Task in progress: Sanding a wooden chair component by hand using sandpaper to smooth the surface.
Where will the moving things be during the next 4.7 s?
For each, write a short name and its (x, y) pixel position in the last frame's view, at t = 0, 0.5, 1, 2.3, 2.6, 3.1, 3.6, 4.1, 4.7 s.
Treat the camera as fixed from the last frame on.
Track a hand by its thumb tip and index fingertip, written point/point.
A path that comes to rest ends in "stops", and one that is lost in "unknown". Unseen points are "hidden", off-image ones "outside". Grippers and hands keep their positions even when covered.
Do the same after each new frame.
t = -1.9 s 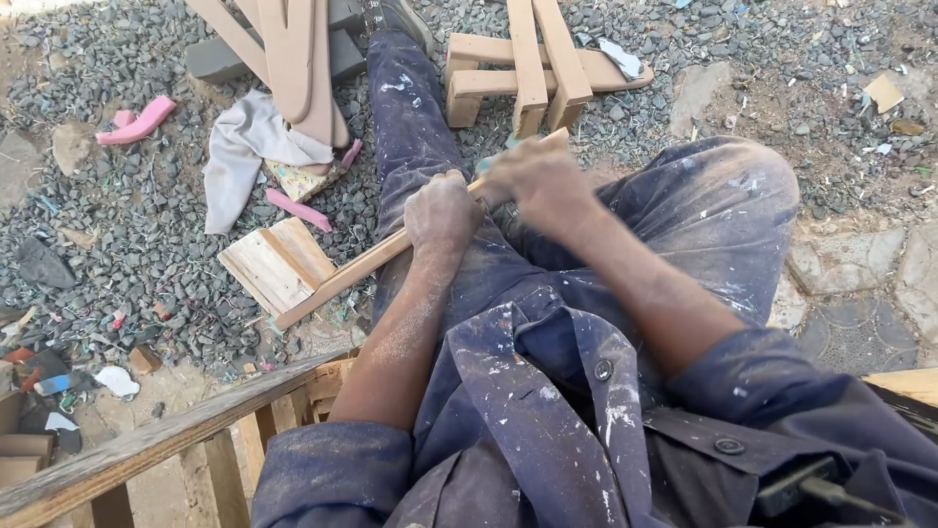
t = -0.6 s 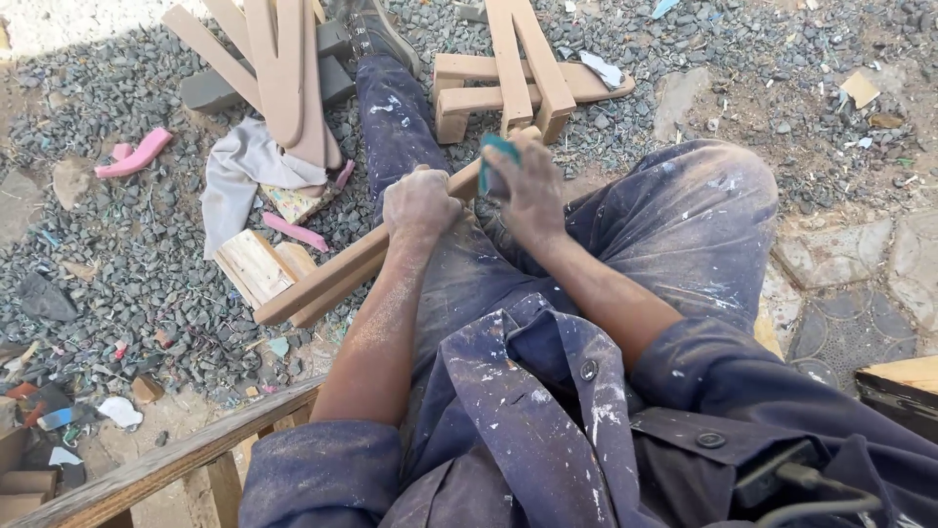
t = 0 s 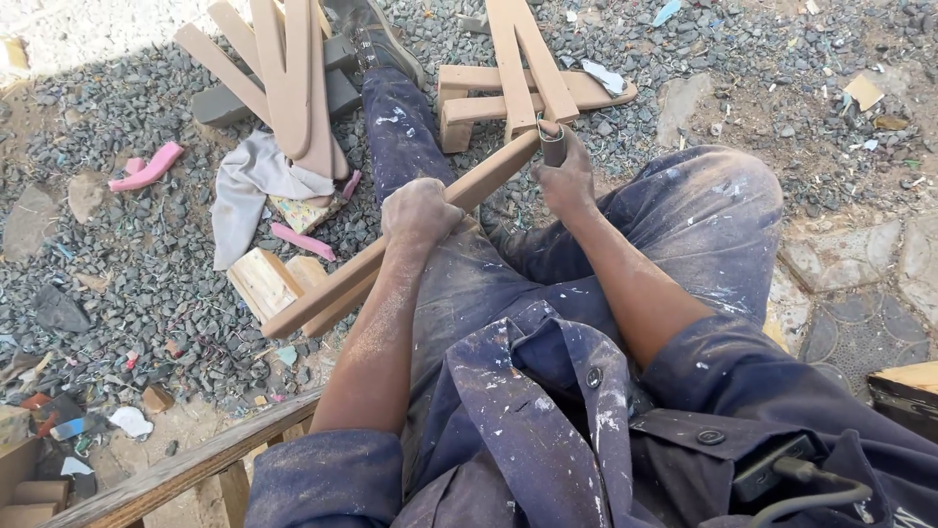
V-shaped wooden chair leg: (374, 260) (377, 254) (386, 266) (393, 280) (391, 272) (391, 274) (380, 269) stops
folded teal-backed sandpaper: (553, 145) (554, 147) (554, 146) (534, 152) (534, 154) (512, 167) (545, 165) (510, 172) (546, 153)
left hand: (447, 219)/(444, 210) (464, 202)/(453, 198) (469, 209)/(462, 207) (481, 208)/(479, 204) (483, 214)/(480, 207) (481, 213)/(481, 210) (478, 215)/(476, 216) (476, 202)/(471, 208) (466, 204)/(476, 199)
right hand: (533, 169)/(535, 126) (530, 171)/(543, 131) (527, 172)/(544, 136) (544, 178)/(527, 135) (547, 177)/(531, 140) (533, 184)/(502, 156) (578, 167)/(540, 169) (541, 186)/(505, 169) (533, 181)/(538, 142)

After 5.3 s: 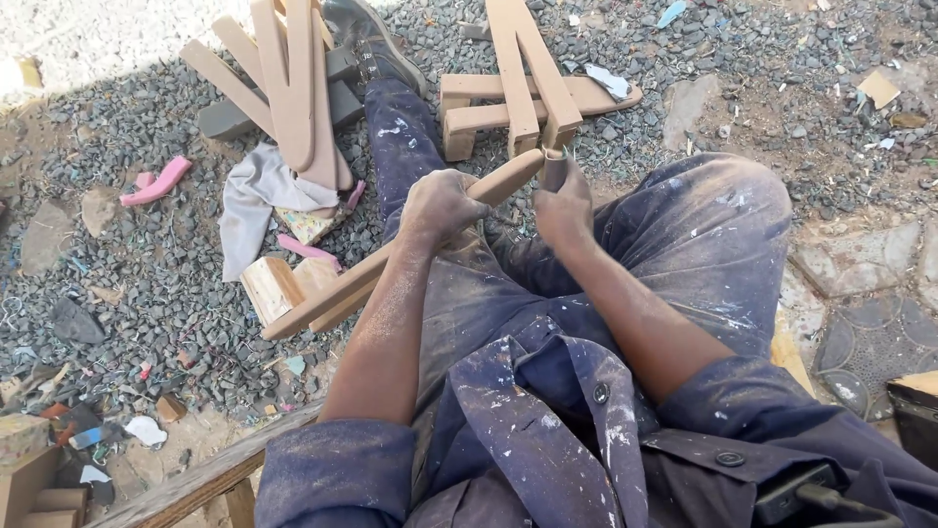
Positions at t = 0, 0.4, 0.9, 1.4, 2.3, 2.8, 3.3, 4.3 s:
V-shaped wooden chair leg: (380, 264) (373, 257) (376, 258) (380, 259) (377, 257) (376, 256) (373, 264) (362, 255)
folded teal-backed sandpaper: (553, 172) (558, 165) (536, 177) (540, 159) (496, 184) (471, 201) (508, 171) (467, 184)
left hand: (477, 215)/(484, 202) (475, 215)/(486, 198) (469, 210)/(482, 196) (471, 207)/(481, 195) (450, 130)/(469, 167) (416, 132)/(445, 165) (411, 140)/(434, 166) (370, 136)/(399, 152)
right hand: (543, 198)/(553, 163) (544, 186)/(560, 161) (523, 203)/(549, 145) (542, 192)/(537, 148) (489, 212)/(502, 167) (471, 233)/(474, 184) (499, 201)/(513, 152) (463, 215)/(476, 164)

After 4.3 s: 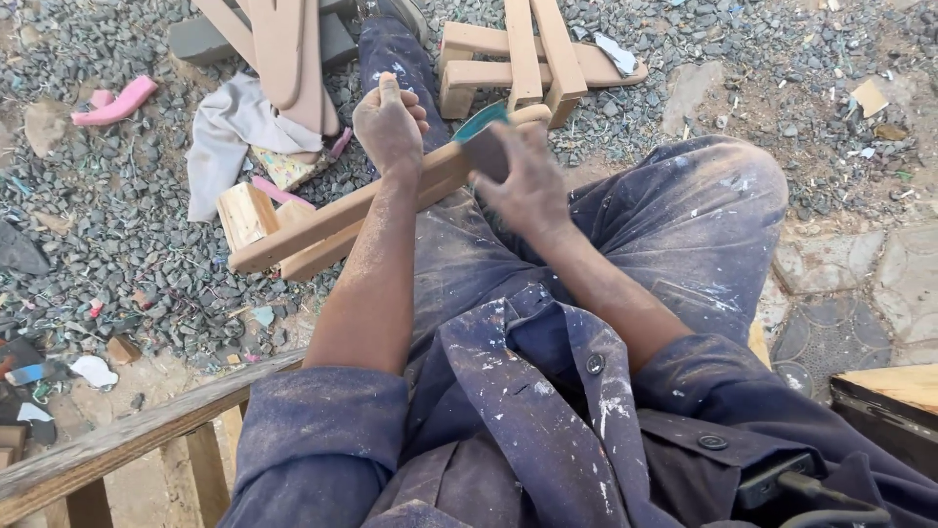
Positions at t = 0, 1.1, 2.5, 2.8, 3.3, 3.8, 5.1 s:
V-shaped wooden chair leg: (363, 210) (368, 216) (371, 226) (373, 226) (370, 233) (369, 242) (377, 238)
folded teal-backed sandpaper: (484, 144) (507, 139) (557, 113) (538, 125) (551, 115) (535, 126) (543, 121)
left hand: (382, 79)/(412, 101) (406, 86)/(437, 118) (484, 169)/(486, 163) (481, 167)/(483, 162) (484, 170)/(489, 168) (487, 175)/(489, 172) (494, 184)/(478, 167)
right hand: (476, 177)/(495, 123) (481, 168)/(511, 126) (522, 128)/(552, 116) (513, 134)/(541, 118) (524, 132)/(549, 126) (512, 147)/(538, 132) (532, 151)/(553, 130)

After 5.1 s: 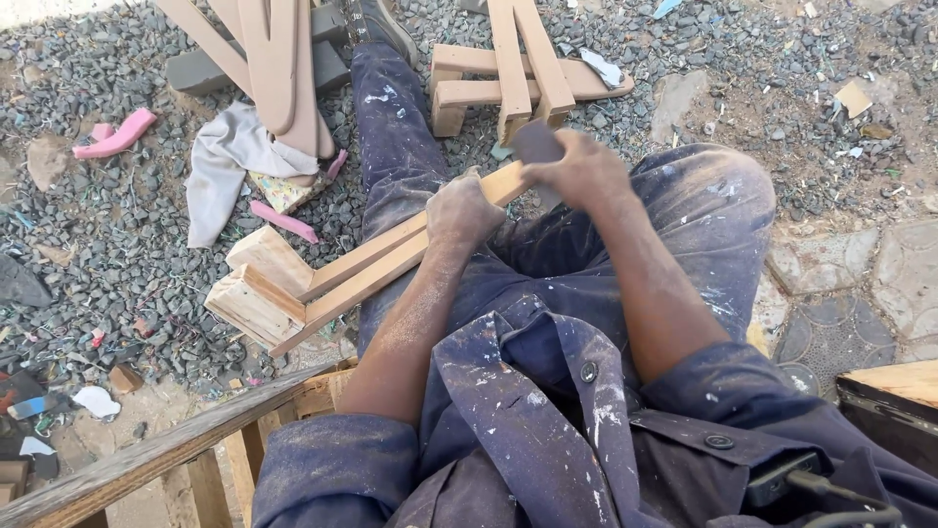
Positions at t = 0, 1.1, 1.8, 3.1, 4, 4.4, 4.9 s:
V-shaped wooden chair leg: (378, 261) (372, 251) (377, 238) (375, 229) stops
folded teal-backed sandpaper: (536, 145) (560, 150) (556, 147) (505, 164) (527, 148) stops
left hand: (491, 206)/(475, 190) (481, 195)/(489, 181) (473, 188)/(484, 181) (484, 188)/(479, 181) stops
right hand: (527, 174)/(547, 153) (525, 150)/(556, 119) (522, 152)/(556, 116) (522, 189)/(502, 154) (530, 186)/(533, 136) stops

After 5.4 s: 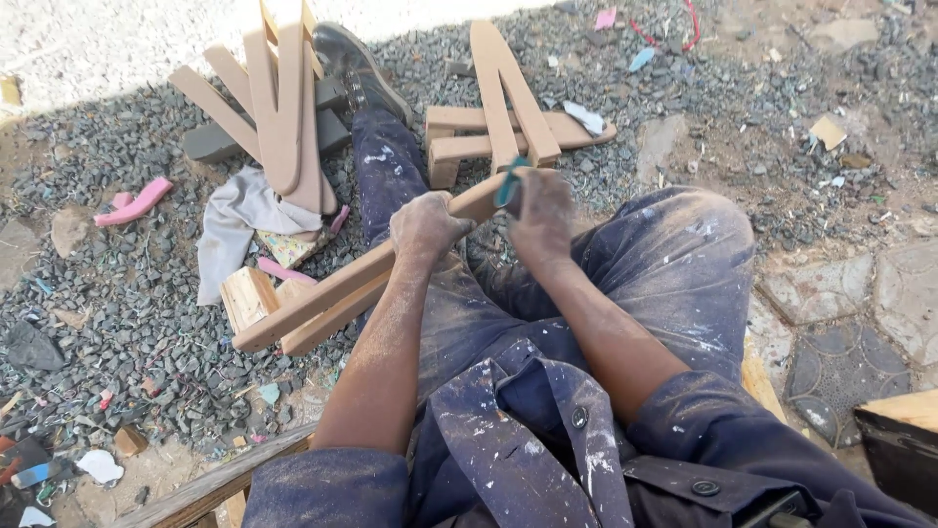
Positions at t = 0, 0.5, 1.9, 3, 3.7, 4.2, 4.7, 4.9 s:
folded teal-backed sandpaper: (511, 186) (510, 187) (490, 197) (510, 222) (526, 201) (511, 218) (509, 218) (501, 225)
right hand: (523, 210)/(515, 176) (521, 214)/(516, 175) (504, 223)/(490, 183) (502, 226)/(511, 202) (509, 206)/(530, 185) (493, 223)/(511, 199) (491, 219)/(507, 198) (491, 222)/(509, 207)

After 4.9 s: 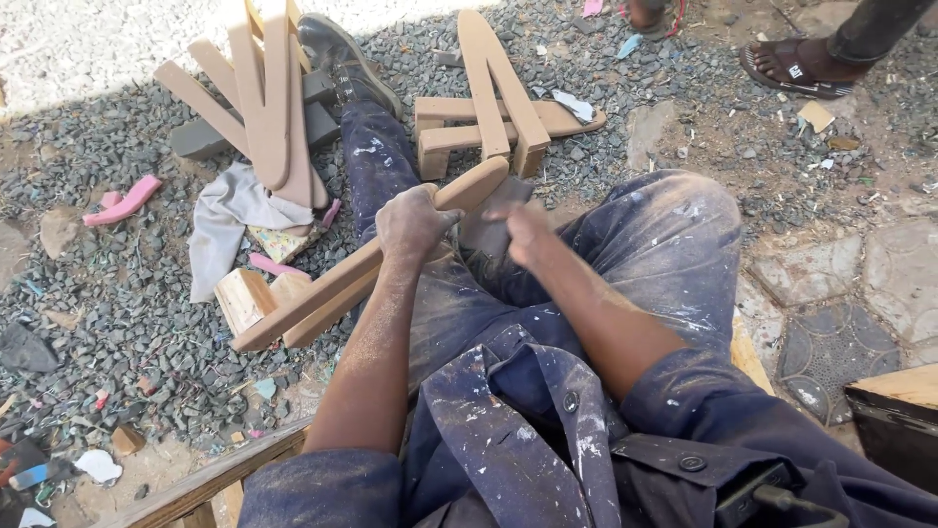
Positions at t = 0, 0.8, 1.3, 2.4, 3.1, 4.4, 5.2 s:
V-shaped wooden chair leg: (356, 271) (353, 272) (352, 274) (355, 291) stops
folded teal-backed sandpaper: (494, 217) (483, 229) (487, 182) (499, 186) (502, 192) (493, 196) (487, 197)
right hand: (483, 214)/(501, 198) (465, 226)/(484, 213) (494, 206)/(470, 173) (517, 202)/(494, 181) (513, 197)/(498, 188) (503, 203)/(484, 188) (511, 224)/(481, 187)

